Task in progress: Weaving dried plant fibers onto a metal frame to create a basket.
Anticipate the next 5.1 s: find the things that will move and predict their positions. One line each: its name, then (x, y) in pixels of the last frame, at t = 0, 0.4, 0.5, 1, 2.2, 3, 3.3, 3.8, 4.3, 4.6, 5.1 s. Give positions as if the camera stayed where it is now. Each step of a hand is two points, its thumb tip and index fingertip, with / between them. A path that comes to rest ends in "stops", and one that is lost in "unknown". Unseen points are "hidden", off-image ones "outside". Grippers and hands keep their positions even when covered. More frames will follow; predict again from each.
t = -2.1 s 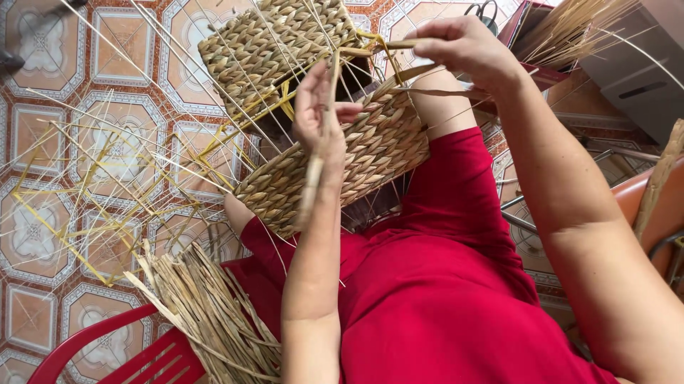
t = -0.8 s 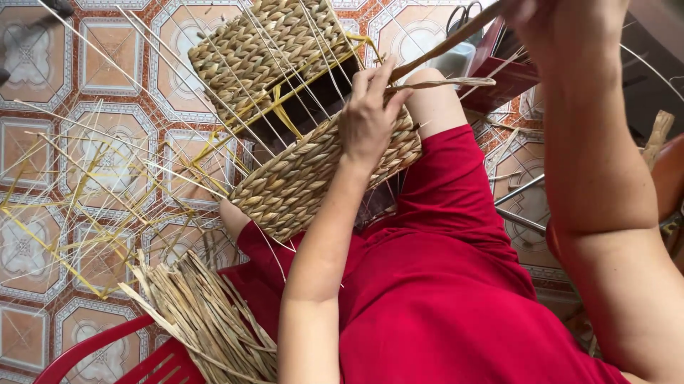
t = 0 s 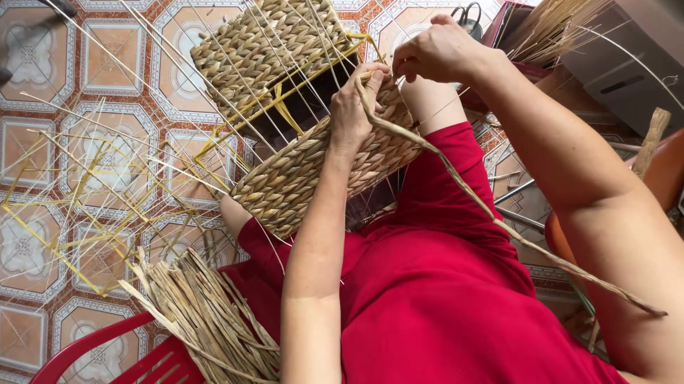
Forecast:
woven basket on yellow metal frame: (305, 115) (306, 116) (308, 114) (307, 116) (314, 97) (309, 99) (307, 103) stops
dried fiber strand with thin brown tip: (476, 201) (451, 231) (448, 231) (456, 225) (448, 14) stops
left hand: (379, 73)/(383, 69) (368, 81)/(371, 68) (368, 80)/(370, 68) (381, 96)/(372, 98) (330, 121)/(329, 115) (333, 206)/(334, 199) stops
right hand: (405, 71)/(400, 68) (391, 71)/(386, 65) (396, 77)/(382, 66) (389, 89)/(392, 69) outside (545, 66)/(538, 63) (549, 62)/(546, 54) (566, 43)/(573, 35) (543, 41)/(549, 41) (555, 42)/(556, 43) (544, 53)/(546, 48)

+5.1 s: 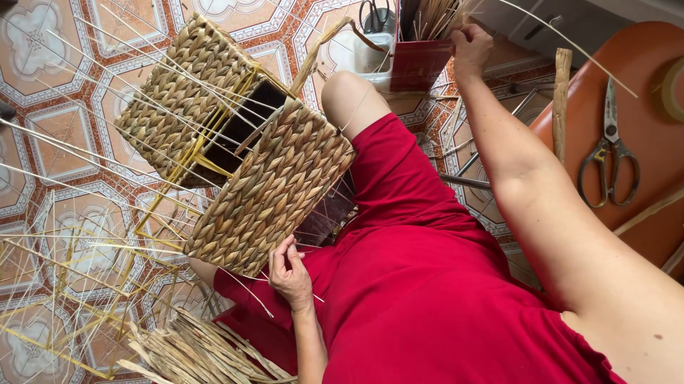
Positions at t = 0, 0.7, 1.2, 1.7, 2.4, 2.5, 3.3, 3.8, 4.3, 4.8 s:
woven basket on yellow metal frame: (235, 147) (232, 143) (242, 154) (242, 154) (242, 154) (242, 154) (242, 154) (242, 154) (242, 154) (247, 158)
thin pale flexible stick: hidden (497, 11) (471, 154) (451, 292) (397, 271) (396, 277) (329, 236) (296, 185) (360, 128) (397, 74)
left hand: (291, 244)/(291, 236) (296, 240)/(294, 232) (340, 196)/(365, 166) (354, 231)/(380, 181) (351, 226)/(354, 207) (350, 225)/(353, 207) (265, 221)/(281, 215) (200, 240)/(216, 229) (258, 182)/(248, 160) (288, 172)/(282, 157)
right hand: (454, 32)/(454, 27) outside outside/(675, 121) (645, 374)/(659, 371) (330, 190)/(319, 181) (328, 196)/(322, 192) (325, 191)/(313, 181) (344, 160)/(345, 163) (381, 105)/(380, 108) (448, 41)/(453, 47)

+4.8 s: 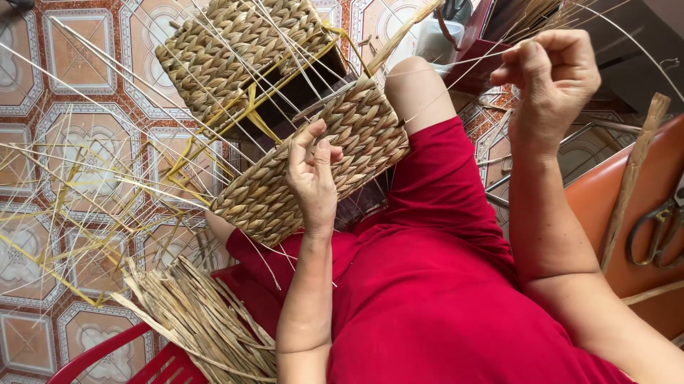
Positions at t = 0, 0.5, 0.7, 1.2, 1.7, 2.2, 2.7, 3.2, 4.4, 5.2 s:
dried fiber strand with thin brown tip: (417, 18) (417, 18) (417, 18) (417, 16) (402, 14) (408, 121) (353, 188) (377, 164) (324, 144) (248, 149)
thin pale flexible stick: (460, 64) (456, 59) (422, 105) (468, 65) (472, 74) (480, 62) stops
left hand: (324, 142)/(321, 125) (329, 138)/(332, 127) (338, 129)/(341, 116) (372, 81)/(374, 48) (374, 80)/(366, 51) (355, 88)/(355, 75) (324, 99)/(319, 79) (335, 67)/(337, 70) (288, 132)/(240, 114) (335, 97)/(329, 94)
right hand: (533, 40)/(535, 49) (509, 37)/(510, 42) (428, 53)/(426, 57) (377, 70)/(381, 66) (381, 56)/(378, 65) (381, 68)/(372, 61) (352, 78)/(350, 69) (354, 70)/(355, 59) (344, 80)/(344, 72) (359, 58)/(360, 52)

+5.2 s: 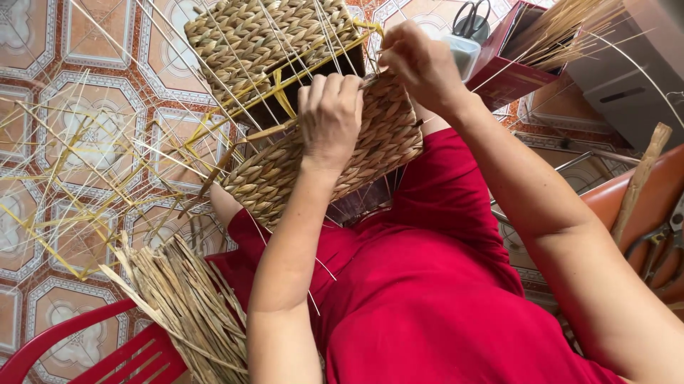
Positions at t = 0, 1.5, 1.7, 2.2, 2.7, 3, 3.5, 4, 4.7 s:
woven basket on yellow metal frame: (305, 101) (303, 108) (307, 114) (340, 117) (341, 120) (343, 115) (348, 117) (322, 110) (313, 107)
dried fiber strand with thin brown tip: (262, 133) (249, 154) (326, 166) (355, 179) (355, 179) (355, 179) (355, 179) (355, 179) (346, 159)
long thick dried fiber strand: hidden hidden hidden hidden hidden hidden (177, 335) (211, 280) (273, 182)
left hand: (358, 90)/(354, 86) (331, 136)/(320, 135) (321, 186)/(308, 170) (322, 255)/(318, 245) (201, 279)/(199, 283) (199, 278)/(198, 280) (97, 306)/(100, 298) unknown
right hand: (388, 54)/(390, 49) (377, 73)/(374, 57) (433, 75)/(429, 69) (434, 99)/(427, 93) (439, 100)/(435, 100) (442, 99)/(438, 98) (442, 98)/(437, 95) (434, 92)/(429, 89) (388, 90)/(393, 83)

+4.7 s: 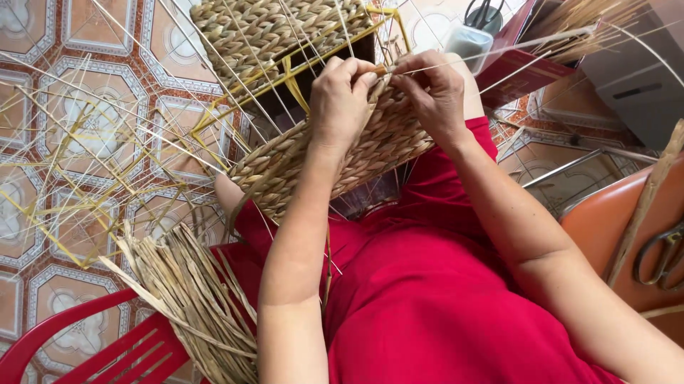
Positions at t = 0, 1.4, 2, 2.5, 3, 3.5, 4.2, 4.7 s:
dried fiber strand with thin brown tip: (347, 149) (248, 81) (315, 181) (200, 100) (251, 149) (225, 160) (243, 146) (237, 155)
long thick dried fiber strand: (273, 171) (250, 192) (279, 209) (324, 154) (290, 213) (231, 169) (157, 157) (318, 129)
left hand: (371, 73)/(369, 73) (354, 83)/(336, 81) (325, 78)/(339, 41) (290, 118)/(215, 87) (355, 108)/(341, 99) (332, 103)/(320, 98) (321, 75)/(340, 70) (309, 115)/(296, 114)
right hand: (394, 78)/(400, 71) (359, 74)/(361, 63) (356, 68)/(358, 62) (352, 77)/(357, 69) (353, 71)/(358, 67) (343, 89)/(342, 82) (340, 71)/(343, 70) (337, 83)/(341, 77)

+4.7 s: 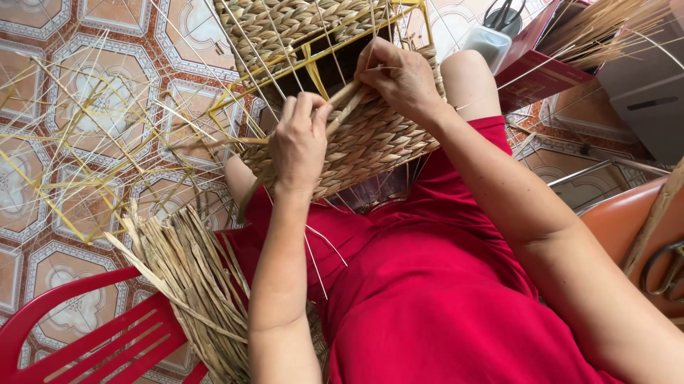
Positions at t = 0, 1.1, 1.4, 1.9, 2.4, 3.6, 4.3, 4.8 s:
dried fiber strand with thin brown tip: (251, 141) (219, 155) (250, 98) (300, 62) (244, 159) (332, 162) (333, 146) (333, 146)
long thick dried fiber strand: (337, 119) (289, 118) (239, 139) (252, 174) (325, 134) (229, 39) (343, 62) (348, 62)
left hand: (329, 104)/(316, 103) (198, 167)/(192, 163) (335, 103)/(335, 100) (341, 91)/(353, 83) (310, 134)/(303, 117) (332, 110)/(328, 108) (306, 101)/(301, 103) (295, 108)/(302, 105)
right hand: (360, 74)/(365, 68) (348, 93)/(349, 83) (355, 79)/(357, 73) (353, 72)/(355, 68) (349, 83)/(355, 74) (344, 82)/(339, 72) (342, 96)/(340, 86) (408, 90)/(398, 83)

